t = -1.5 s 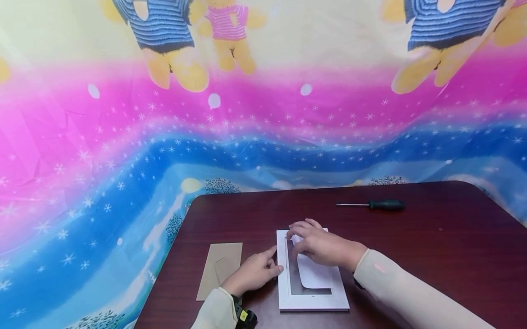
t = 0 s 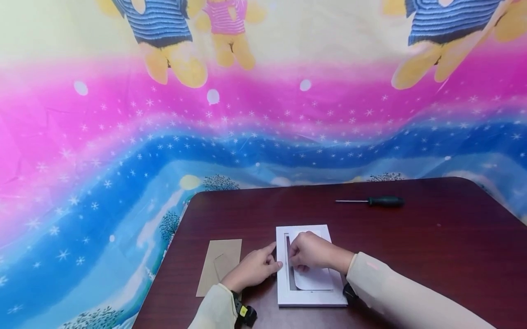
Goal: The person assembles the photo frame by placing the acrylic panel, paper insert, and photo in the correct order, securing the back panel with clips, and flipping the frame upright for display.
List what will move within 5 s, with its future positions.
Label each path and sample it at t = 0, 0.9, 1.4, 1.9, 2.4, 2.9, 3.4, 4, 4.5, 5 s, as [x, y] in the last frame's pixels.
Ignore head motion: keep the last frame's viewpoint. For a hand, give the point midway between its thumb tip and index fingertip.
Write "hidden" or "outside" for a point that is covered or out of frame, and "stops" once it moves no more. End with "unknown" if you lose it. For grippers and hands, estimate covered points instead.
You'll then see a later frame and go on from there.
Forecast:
right hand: [295, 267] [293, 270] [299, 264] [310, 267] stops

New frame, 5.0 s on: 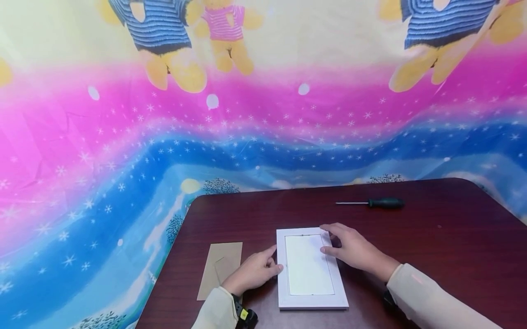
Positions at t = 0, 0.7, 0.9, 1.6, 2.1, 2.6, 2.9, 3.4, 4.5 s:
left hand: [282, 256] [282, 256] [282, 256] [283, 257] [272, 256] [253, 260] [247, 262] [225, 262] [223, 271]

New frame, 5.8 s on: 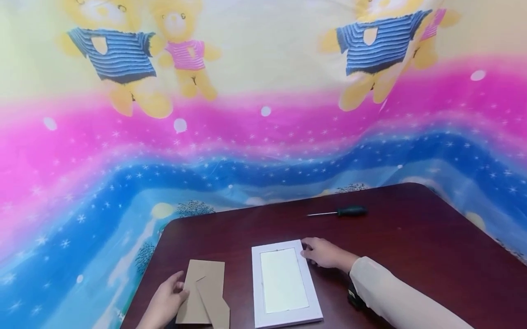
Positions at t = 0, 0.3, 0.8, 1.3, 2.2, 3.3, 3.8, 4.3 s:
brown cardboard back panel with stand: [203, 292] [206, 285] [216, 280] [222, 280] [246, 276] [264, 275] [268, 276] [272, 278]
left hand: [188, 284] [191, 282] [202, 282] [209, 282] [234, 279] [251, 279] [256, 280] [259, 282]

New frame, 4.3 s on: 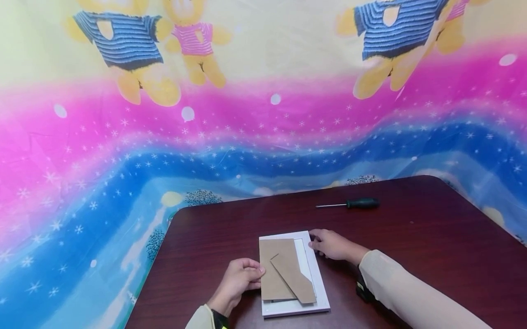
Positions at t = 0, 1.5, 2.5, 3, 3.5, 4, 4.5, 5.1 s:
left hand: [267, 271] [277, 271] [277, 275] [276, 276] [273, 275] [270, 272] [272, 272] [288, 282]

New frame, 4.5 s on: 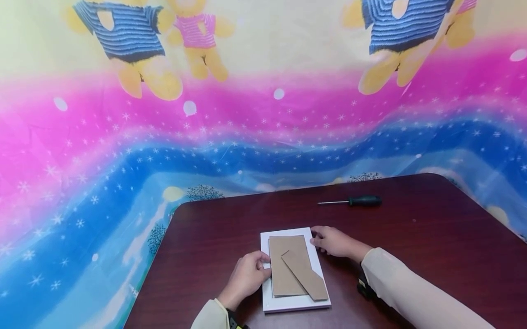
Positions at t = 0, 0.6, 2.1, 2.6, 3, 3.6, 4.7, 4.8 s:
left hand: [273, 268] [289, 278] [288, 275] [288, 275] [288, 276] [287, 276] [267, 255] [268, 255]
right hand: [313, 236] [313, 236] [313, 236] [313, 236] [314, 236] [319, 235] [338, 197] [338, 197]

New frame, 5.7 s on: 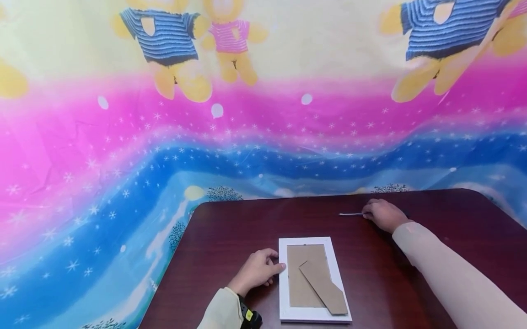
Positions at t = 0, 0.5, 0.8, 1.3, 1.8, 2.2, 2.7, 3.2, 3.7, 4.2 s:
screwdriver with dark green handle: [370, 214] [365, 214] [363, 213] [357, 228] [343, 241] [336, 241] [333, 243] stops
right hand: [367, 217] [365, 216] [361, 212] [351, 225] [333, 239] [325, 243] stops

